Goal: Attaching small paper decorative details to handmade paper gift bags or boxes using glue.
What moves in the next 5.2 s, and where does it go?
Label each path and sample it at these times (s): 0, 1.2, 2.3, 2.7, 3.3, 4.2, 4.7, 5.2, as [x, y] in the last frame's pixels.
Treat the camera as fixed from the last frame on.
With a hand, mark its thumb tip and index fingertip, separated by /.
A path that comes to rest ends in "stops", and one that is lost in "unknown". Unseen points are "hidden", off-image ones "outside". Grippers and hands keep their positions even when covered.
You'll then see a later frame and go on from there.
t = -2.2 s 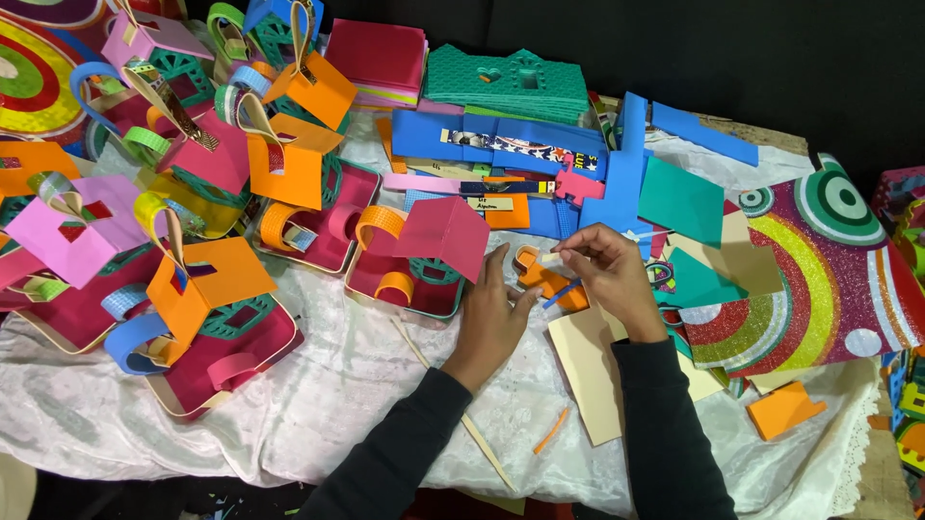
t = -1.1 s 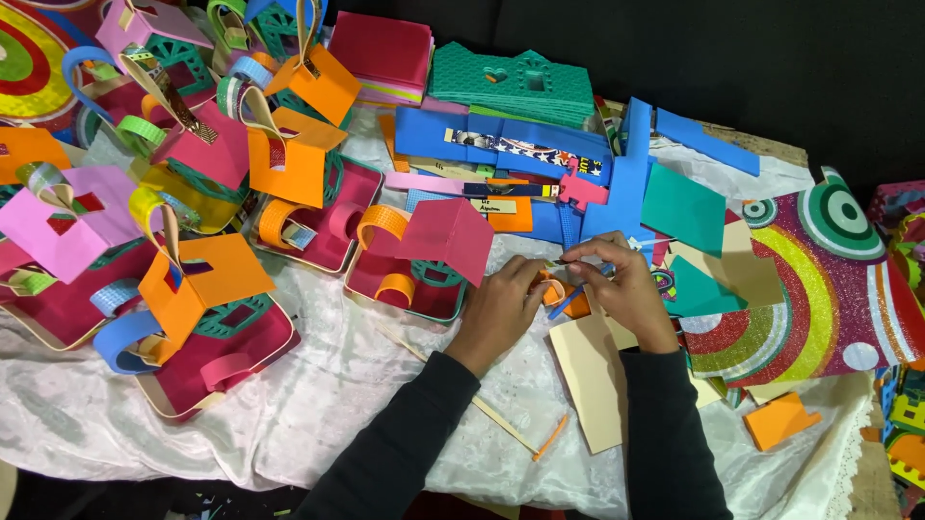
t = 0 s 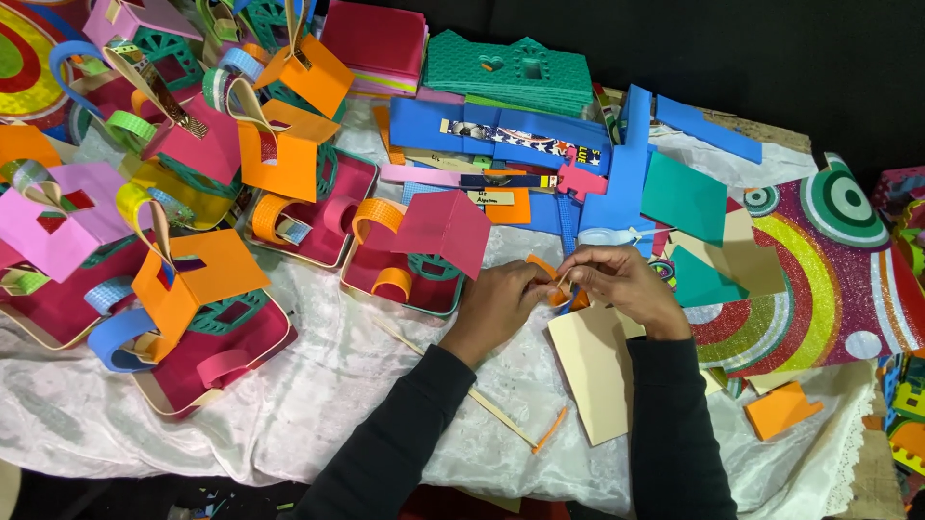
small patterned foam strip: [556, 283] [569, 271] [534, 263] stops
dark navy printed strip: [509, 181] [509, 181] [537, 122] [545, 112] stops
orange foam square: [507, 205] [507, 205] [507, 205] [507, 205] [538, 163] [524, 228] stops
pink notched foam piece: [581, 181] [581, 181] hidden hidden hidden [594, 157] [598, 158] [602, 160]
thin red foam strip: hidden hidden hidden hidden hidden [528, 171] [574, 141] [557, 155]
left hand: [552, 288]/[549, 283] [532, 263]/[511, 230] [541, 259]/[545, 254] stops
right hand: [563, 270]/[557, 270] [563, 255]/[554, 251] [556, 152]/[559, 142] [554, 160]/[557, 126] [553, 171]/[547, 171] [554, 190]/[542, 178] [579, 155]/[569, 151] [517, 248]/[520, 194]

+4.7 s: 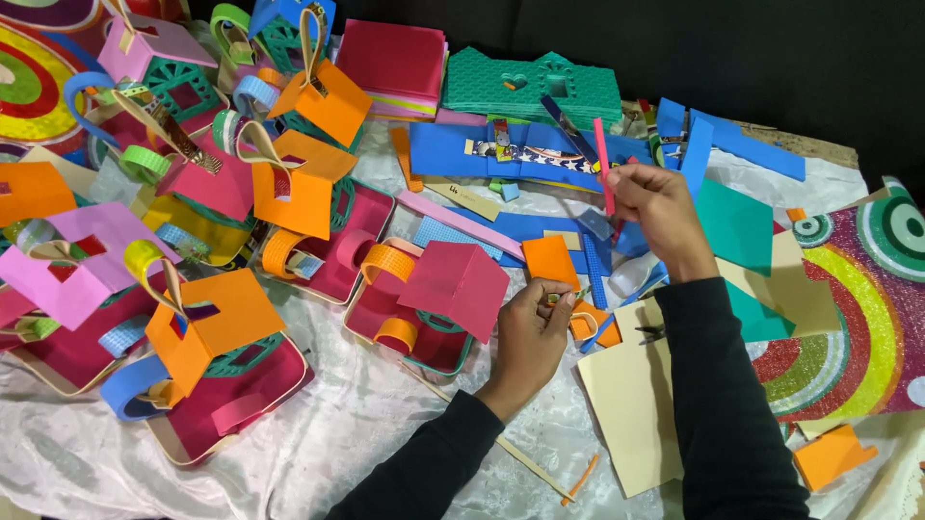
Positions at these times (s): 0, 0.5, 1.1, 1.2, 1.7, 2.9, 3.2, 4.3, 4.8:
orange foam square: [551, 261] [546, 258] [555, 255] [555, 255] [555, 255] [555, 255] [543, 252] [580, 173] [586, 156]
light pink foam strip: [460, 224] [460, 224] [460, 224] [460, 224] [460, 224] [460, 224] [460, 224] [523, 133] [498, 148]
blue foam rectangle: [532, 228] [532, 228] [532, 228] [532, 228] [532, 228] [532, 228] [519, 227] [531, 124] [516, 124]
thin red foam strip: [604, 166] [584, 183] [563, 201] stops
multicolored glitter strip: hidden [654, 136] [654, 136] [654, 136] [727, 102] [663, 134] stops
dark patterned strip with beige back: hidden hidden hidden hidden hidden [683, 214] [712, 215] stops
long blue foam offcut: [694, 159] [694, 159] [652, 228] [652, 228] [679, 211] [714, 185] stops
left hand: [569, 294]/[572, 289] [571, 293]/[573, 288] [573, 296]/[576, 289] [573, 296]/[576, 292] [577, 302]/[575, 292] [569, 302]/[579, 290] [569, 315]/[582, 317] stops
right hand: [609, 180]/[598, 176] [541, 278]/[544, 220] [666, 158]/[655, 151] [684, 139]/[675, 123] [731, 111]/[737, 113] [709, 176]/[723, 151] [528, 289]/[535, 219] [567, 158]/[593, 105] [621, 198]/[605, 192]

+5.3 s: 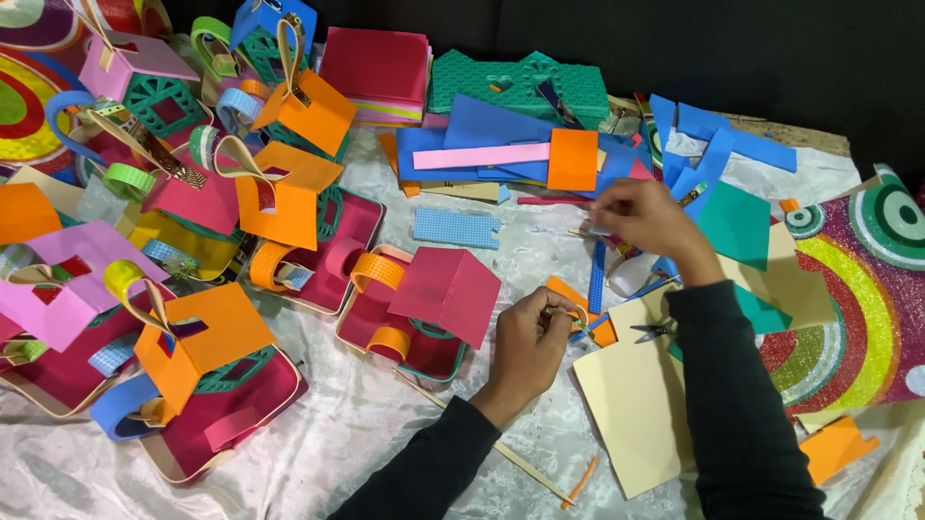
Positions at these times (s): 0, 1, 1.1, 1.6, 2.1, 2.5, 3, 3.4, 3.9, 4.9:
orange foam square: [572, 159] [572, 159] [572, 159] [572, 159] [572, 159] [572, 159] [557, 225] hidden hidden hidden
light pink foam strip: [481, 155] [481, 155] [481, 155] [481, 155] [481, 155] [481, 155] [452, 214] [398, 219] stops
light blue dotted foam piece: [455, 227] [455, 227] [455, 227] [459, 210] [519, 169] [497, 233] [497, 233] hidden hidden hidden
blue foam rectangle: [506, 127] [506, 127] [506, 127] [506, 127] [506, 127] [506, 127] [492, 197] [503, 239] stops
star-patterned strip: [523, 155] [523, 155] [523, 155] [523, 155] [523, 155] [523, 155] [523, 155] [523, 155] [483, 174] [521, 204]
left hand: [564, 313]/[578, 311] [516, 302]/[533, 299] [522, 306]/[539, 306] [520, 303]/[537, 304] [517, 303]/[535, 307] [503, 300]/[519, 292] stops
right hand: [593, 215]/[587, 214] [596, 260]/[592, 263] [585, 254]/[586, 254] [503, 230]/[502, 233] [555, 189]/[543, 171] [527, 209]/[532, 161] [550, 236]/[553, 218] [548, 193]/[548, 187] [507, 195]/[496, 166] [544, 163]/[513, 162]

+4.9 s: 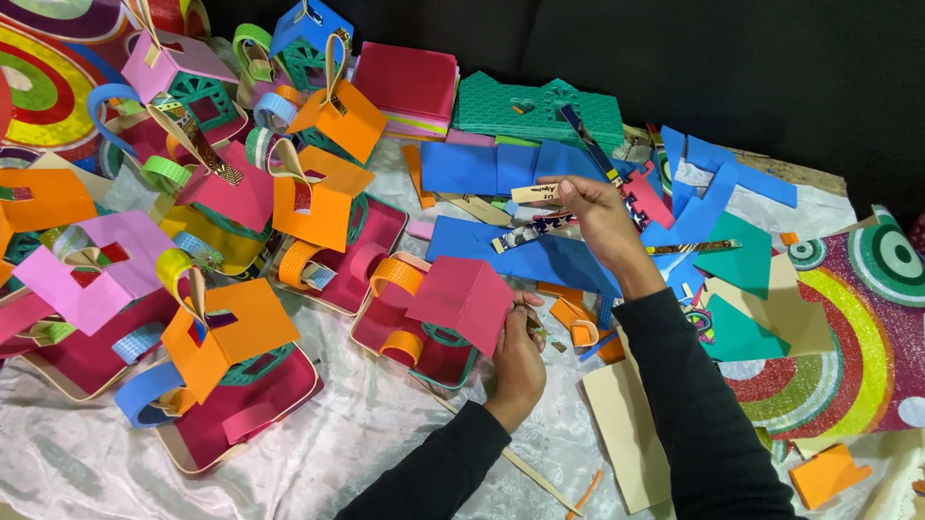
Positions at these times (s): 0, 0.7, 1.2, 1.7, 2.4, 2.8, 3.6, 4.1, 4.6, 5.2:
small patterned foam strip: [541, 332] [528, 307] [545, 301] [567, 309] [549, 305] stops
dark navy printed strip: [591, 144] [591, 144] [591, 144] [591, 144] [591, 144] [591, 144] [653, 84] [667, 100] [678, 112] [658, 161]
beige label with handwriting: [536, 192] [592, 269] [631, 327] [627, 331] [626, 266] [580, 241] stops
blue-topped stack of foam sheets: [509, 166] [509, 166] [509, 166] [509, 166] [509, 166] [509, 166] [525, 147] [500, 152] [522, 137] [531, 176]
long blue foam offcut: [699, 214] [699, 214] [699, 214] [699, 214] [699, 214] [699, 214] [758, 192] [737, 224] stops
left hand: [520, 309]/[536, 304] [542, 310]/[545, 298] [551, 312]/[565, 301] [579, 316]/[584, 310] [561, 311]/[573, 305] stops
right hand: [564, 183]/[534, 181] [592, 238]/[584, 232] [592, 298]/[581, 294] [585, 306]/[578, 304] [605, 236]/[594, 228] [581, 190]/[586, 165] [570, 152]/[576, 132] [548, 180]/[553, 151] [560, 155]/[579, 123] [592, 222]/[588, 222]

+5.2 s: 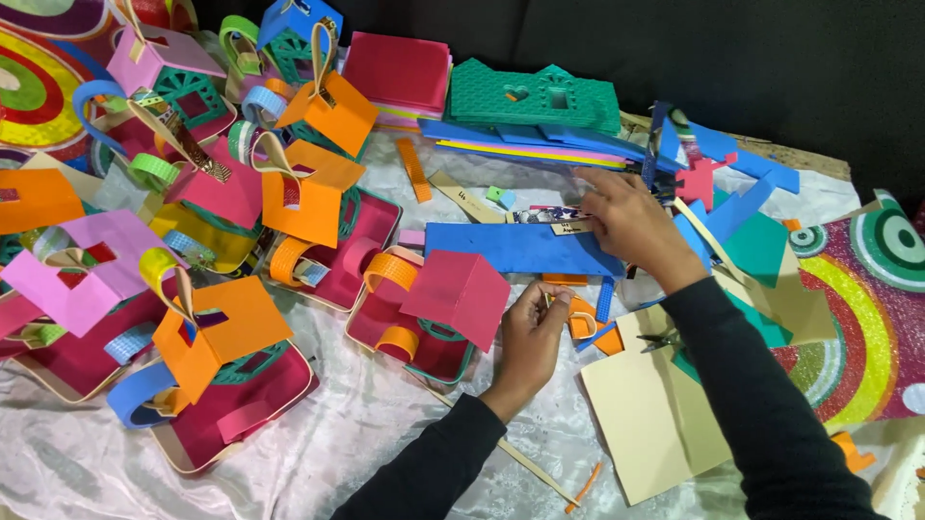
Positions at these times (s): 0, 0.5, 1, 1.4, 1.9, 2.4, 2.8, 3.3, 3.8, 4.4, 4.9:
small patterned foam strip: [546, 299] [546, 298] [544, 297] [544, 297] [547, 298] [567, 332] [519, 291] hidden hidden hidden hidden
orange foam square: hidden hidden hidden hidden [570, 255] [559, 243] [575, 228] stops
light pink foam strip: [412, 237] [412, 237] [412, 237] [412, 237] [412, 237] [483, 234] [509, 161] stops
blue foam rectangle: [522, 248] [522, 248] [522, 248] [507, 247] [535, 124] [551, 136] stops
star-patterned strip: [549, 215] [548, 198] [546, 181] [545, 167] hidden hidden hidden hidden hidden hidden hidden
thin red foam strip: [562, 200] [559, 193] [568, 175] hidden hidden hidden hidden hidden hidden hidden hidden
narrow beige strip with handwriting: hidden [545, 176] [546, 155] hidden hidden hidden hidden hidden hidden hidden hidden
large cream foam sheet: [653, 409] [653, 409] [653, 409] [653, 409] [653, 409] [653, 409] [653, 409] [653, 409] [653, 409] [686, 459] [786, 473]
glitter sheet with circles: [863, 318] [863, 318] [863, 318] [863, 318] [863, 318] [863, 318] [863, 318] [863, 318] [863, 318] [863, 318] [909, 330]
left hand: [562, 297]/[571, 296] [560, 297]/[569, 295] [559, 298]/[570, 294] [559, 297]/[569, 292] [562, 301]/[572, 297] [586, 338]/[592, 343] [533, 288]/[543, 295] [552, 323]/[583, 289] [542, 328]/[574, 302] [557, 327]/[567, 312] [555, 326]/[564, 310]
right hand: [590, 213]/[586, 212] [585, 204]/[581, 214] [593, 191]/[579, 188] [527, 255]/[526, 218] [553, 197]/[571, 124] [529, 264]/[530, 237] [576, 216]/[581, 185] [633, 294]/[612, 267] [624, 234]/[606, 205] [671, 359]/[651, 339] [779, 381]/[767, 387]

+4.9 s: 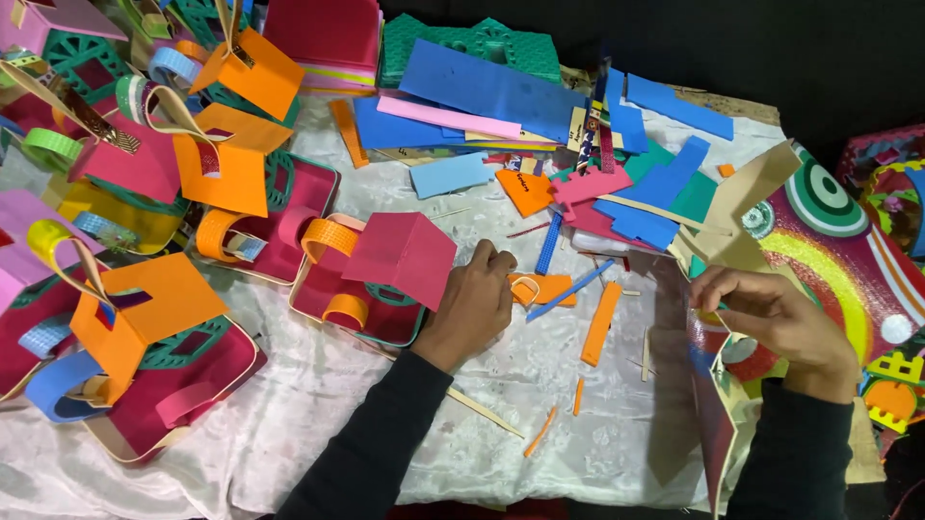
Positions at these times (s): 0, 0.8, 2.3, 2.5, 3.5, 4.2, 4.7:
pink notched foam piece: [590, 186] [590, 186] [590, 186] [590, 186] [590, 186] [617, 136] [612, 142]
dark patterned strip with beige back: [653, 211] [653, 211] [653, 211] [653, 211] [633, 201] [656, 121] [653, 117]
long blue foam offcut: [661, 185] [661, 185] [661, 185] [661, 185] [660, 177] [717, 149] [702, 164]
large cream foam sheet: [715, 390] [663, 430] stops
teal foam square: [687, 192] [687, 192] [687, 192] [687, 192] [682, 187] [663, 199] [660, 206]
glitter sheet with circles: [824, 253] [835, 280] stops
left hand: [507, 281]/[515, 265] [507, 279]/[514, 269] [492, 255]/[513, 228] stops
right hand: [714, 312]/[703, 318] [627, 324]/[632, 319] [622, 322]/[611, 307] [621, 329]/[619, 322] [644, 237]/[646, 209] [703, 186]/[706, 168] [674, 194]/[697, 192]

